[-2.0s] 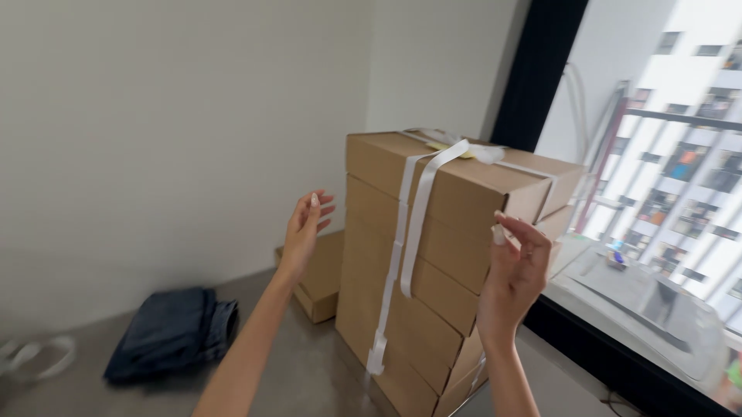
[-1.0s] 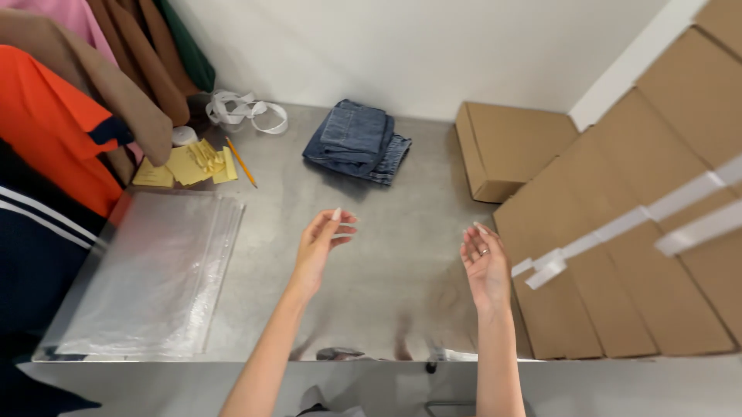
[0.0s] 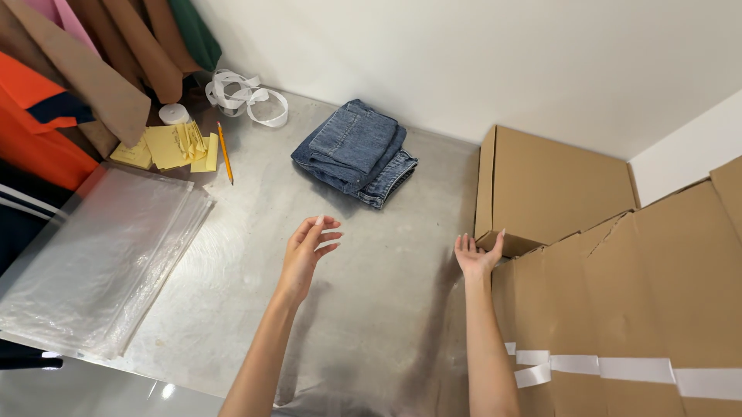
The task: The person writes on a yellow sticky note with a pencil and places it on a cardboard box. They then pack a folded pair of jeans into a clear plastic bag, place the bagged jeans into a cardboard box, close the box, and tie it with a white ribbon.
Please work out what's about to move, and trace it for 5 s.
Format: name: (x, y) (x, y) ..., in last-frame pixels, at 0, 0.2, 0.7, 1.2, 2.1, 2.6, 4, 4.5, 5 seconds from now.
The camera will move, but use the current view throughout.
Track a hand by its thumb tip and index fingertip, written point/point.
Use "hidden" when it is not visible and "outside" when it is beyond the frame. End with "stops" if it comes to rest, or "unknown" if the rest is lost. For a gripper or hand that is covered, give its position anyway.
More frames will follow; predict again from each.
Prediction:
clear plastic zip bag: (102, 257) (102, 257) (102, 257) (115, 267) (170, 289) (206, 308) (212, 309) (225, 304) (221, 305)
left hand: (322, 218)/(333, 222) (335, 220)/(345, 223) (291, 220)/(301, 222) (192, 250)/(174, 234) (313, 245)/(308, 254) (317, 241)/(323, 261) (317, 258)/(312, 266) (296, 255)/(293, 264) (298, 259)/(295, 267)
right hand: (505, 229)/(483, 250) (475, 217)/(462, 234) (386, 211)/(381, 212) (295, 216)/(294, 217) (301, 220)/(298, 220) (311, 264)/(318, 249) (327, 284)/(325, 250) (363, 276)/(350, 266) (348, 274)/(350, 259)

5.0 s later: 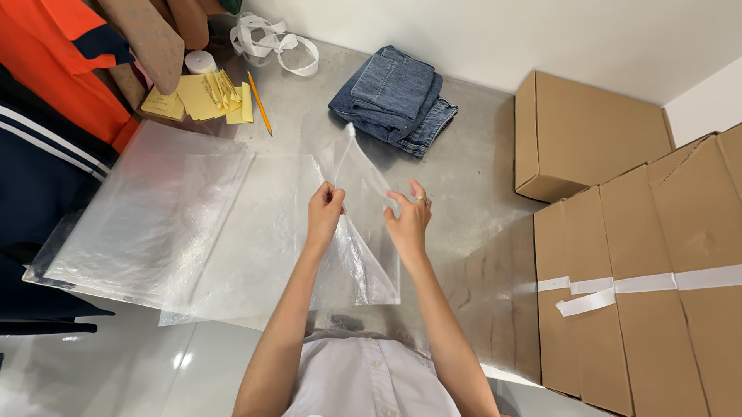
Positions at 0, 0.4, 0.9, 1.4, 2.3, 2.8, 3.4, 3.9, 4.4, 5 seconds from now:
folded blue jeans: (392, 101) (392, 101) (392, 101) (392, 101) (392, 101) (392, 101) (390, 97) (409, 156) (422, 219) (416, 224)
clear plastic zip bag: (278, 234) (269, 235) (275, 235) (276, 223) (236, 225) (219, 217) (219, 214) (255, 211) (256, 224) (246, 224)
left hand: (341, 195)/(339, 202) (342, 194)/(340, 202) (337, 198)/(335, 205) (347, 197)/(346, 208) (323, 201)/(322, 212) (302, 191)/(303, 205) (303, 189)/(304, 200) (349, 215)/(337, 223) (362, 233)/(355, 235) (355, 233)/(348, 234)
right hand: (388, 210)/(389, 195) (361, 219)/(373, 195) (354, 218)/(362, 191) (336, 218)/(332, 205) (384, 167)/(384, 168) (415, 129)/(415, 154) (404, 117)/(409, 144) (436, 183)/(432, 191) (468, 236)/(464, 240) (453, 215)/(471, 229)

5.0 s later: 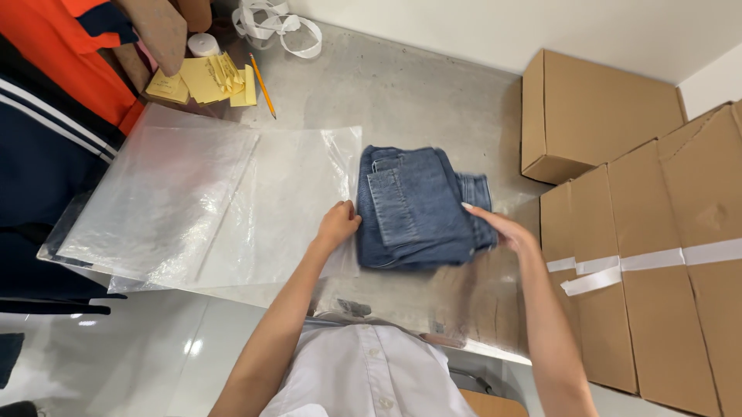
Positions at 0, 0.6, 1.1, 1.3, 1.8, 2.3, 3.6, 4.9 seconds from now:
folded blue jeans: (420, 207) (412, 212) (436, 166) (420, 183) (407, 198) (408, 186) (394, 185) (373, 175)
clear plastic zip bag: (249, 208) (249, 208) (253, 203) (243, 204) (244, 208) (250, 232) (270, 229) (252, 234)
left hand: (358, 218)/(352, 220) (353, 214)/(347, 218) (351, 211)/(351, 222) (335, 197)/(341, 210) (346, 197)/(342, 207) (344, 185)/(338, 201) (373, 234)/(358, 237) (372, 245)/(366, 255)
right hand: (457, 198)/(476, 214) (438, 221)/(452, 208) (464, 189)/(455, 190) (440, 200)/(436, 201) (422, 215)/(426, 207) (407, 197)/(426, 194) (403, 187)/(420, 187) (378, 178)/(383, 180)

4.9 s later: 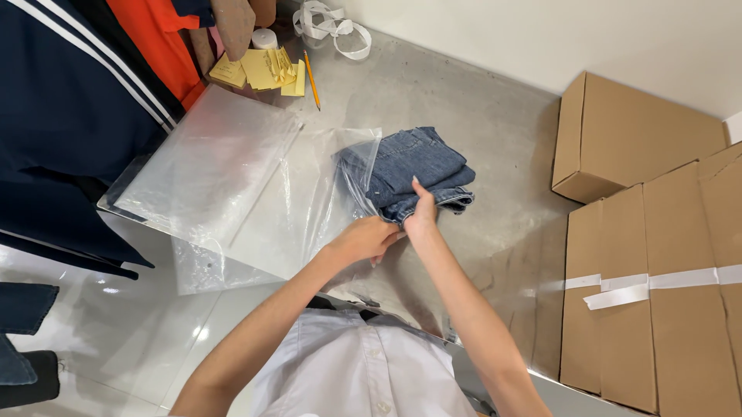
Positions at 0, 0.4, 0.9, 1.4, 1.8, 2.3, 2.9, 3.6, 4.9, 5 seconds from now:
folded blue jeans: (405, 173) (401, 176) (400, 174) (396, 173) (394, 176) (419, 187) (419, 196) (413, 197) (503, 197) (504, 194)
clear plastic zip bag: (288, 211) (282, 203) (292, 197) (299, 198) (304, 208) (328, 220) (340, 230) (338, 232) (448, 145) (461, 139)
left hand: (397, 237)/(390, 246) (364, 223)/(367, 212) (392, 225)/(391, 224) (397, 233)/(405, 222) (407, 210)/(407, 206) (364, 147)/(355, 128) (387, 139)/(386, 146) (377, 151)/(375, 160) (459, 143)/(464, 130) (446, 142)/(450, 127)
right hand: (410, 175)/(414, 179) (400, 185)/(417, 193) (397, 186)/(388, 198) (400, 206)/(397, 214) (405, 200)/(401, 202) (440, 202)/(437, 199) (450, 213)/(445, 211) (447, 154)/(460, 169) (538, 228)/(521, 222) (531, 234)/(515, 224)

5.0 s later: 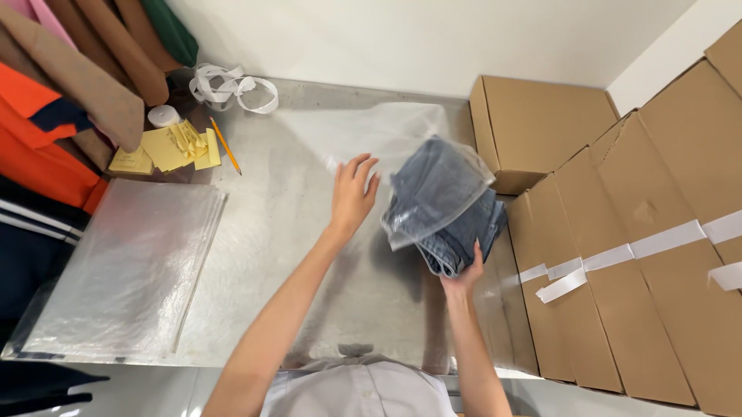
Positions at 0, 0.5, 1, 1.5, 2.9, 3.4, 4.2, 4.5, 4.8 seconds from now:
folded blue jeans: (445, 205) (412, 210) (408, 205) (383, 187) (391, 205) (376, 186) (365, 177) (366, 188) (372, 179)
clear plastic zip bag: (392, 164) (382, 147) (380, 147) (353, 153) (361, 165) (358, 164) (366, 168) (368, 180) (373, 183)
left hand: (376, 175)/(376, 160) (359, 211)/(344, 210) (354, 223)/(352, 221) (349, 239)/(344, 232) (335, 231)/(330, 221) (342, 247)/(343, 254) (343, 251)/(349, 251) (387, 265)/(402, 243) (386, 240)/(412, 228)
right hand: (478, 237)/(463, 229) (406, 237)/(397, 239) (436, 226)/(417, 230) (405, 208)/(399, 207) (408, 228)/(402, 227) (383, 200)/(374, 203) (440, 214)/(444, 221) (427, 258)/(429, 265) (433, 253)/(431, 260)

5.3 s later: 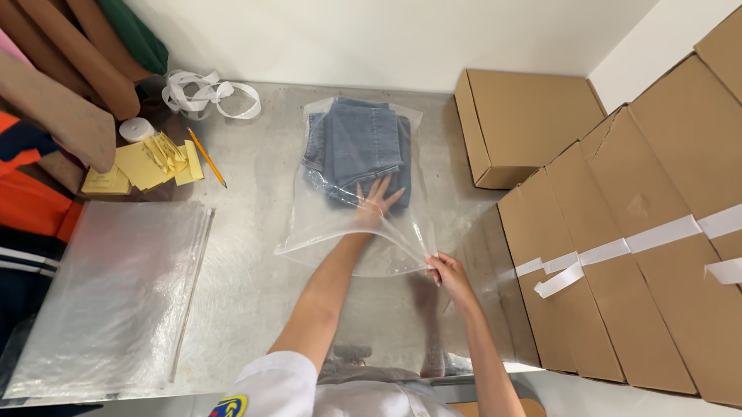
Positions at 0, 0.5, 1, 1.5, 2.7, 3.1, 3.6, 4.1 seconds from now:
folded blue jeans: (358, 154) (358, 159) (358, 159) (358, 159) (362, 196) (368, 189) (371, 186) (369, 180)
clear plastic zip bag: (357, 183) (354, 179) (350, 184) (362, 192) (365, 229) (371, 221) (372, 209) (368, 187)
left hand: (390, 222)/(405, 191) (399, 234)/(398, 231) (430, 261)/(429, 279) (285, 263)/(286, 277) (305, 238)/(303, 244) (301, 214)/(299, 215) (296, 194)/(299, 206) (283, 192)/(292, 201)
right hand: (428, 258)/(425, 263) (428, 253)/(426, 262) (425, 257)/(424, 269) (451, 261)/(459, 279) (431, 233)/(432, 238) (457, 213)/(455, 215) (456, 202)/(455, 212) (462, 199)/(458, 204)

